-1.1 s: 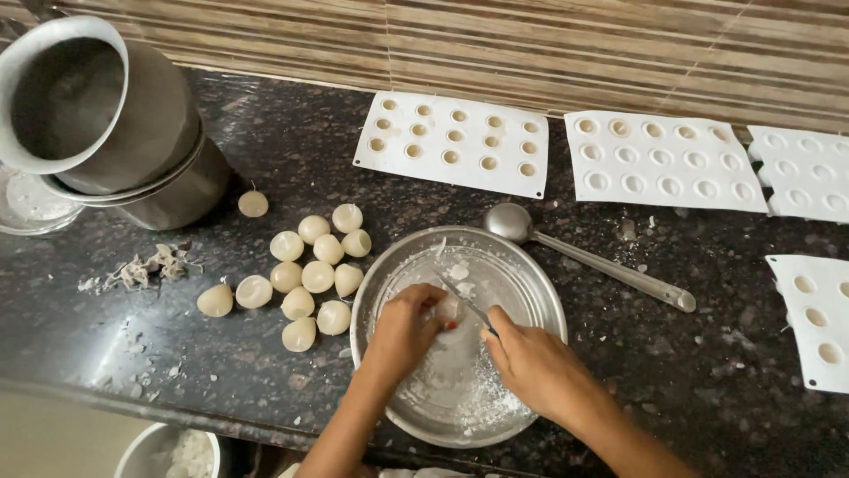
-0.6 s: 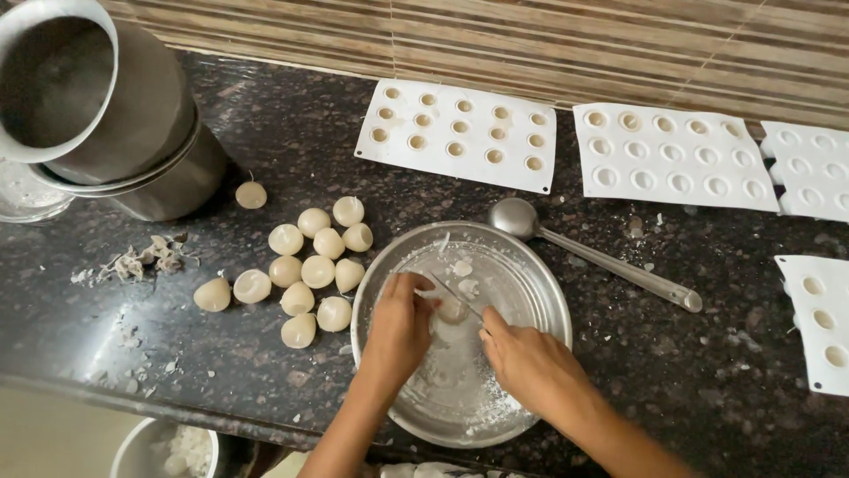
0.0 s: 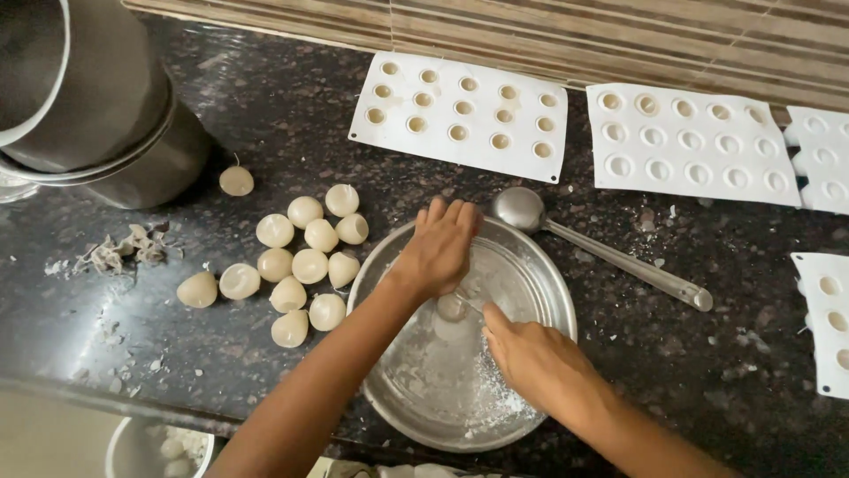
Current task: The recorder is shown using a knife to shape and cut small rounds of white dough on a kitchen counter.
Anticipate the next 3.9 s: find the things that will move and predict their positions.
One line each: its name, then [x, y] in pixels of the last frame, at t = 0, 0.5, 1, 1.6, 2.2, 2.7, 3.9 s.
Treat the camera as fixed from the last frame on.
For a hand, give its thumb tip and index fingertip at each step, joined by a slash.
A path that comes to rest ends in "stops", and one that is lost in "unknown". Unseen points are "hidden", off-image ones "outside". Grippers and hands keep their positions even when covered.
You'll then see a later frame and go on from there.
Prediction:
small knife with dark handle: [478, 311] [475, 307] [470, 294] [495, 316] [504, 316] [477, 319] [466, 301]
pale dough round: [451, 307] [451, 307] [451, 307] [387, 435] [443, 321] [437, 300] [440, 300]
left hand: [461, 240]/[474, 225] [456, 249]/[472, 228] [427, 233]/[433, 220] [404, 468]/[381, 427] [453, 354]/[434, 311] [450, 317]/[431, 287] [425, 314]/[429, 275]
right hand: [487, 338]/[488, 308] [495, 336]/[493, 314] [493, 331]/[496, 314] [489, 342]/[501, 331] [508, 344]/[516, 325] [487, 343]/[495, 325] [474, 333]/[480, 313]

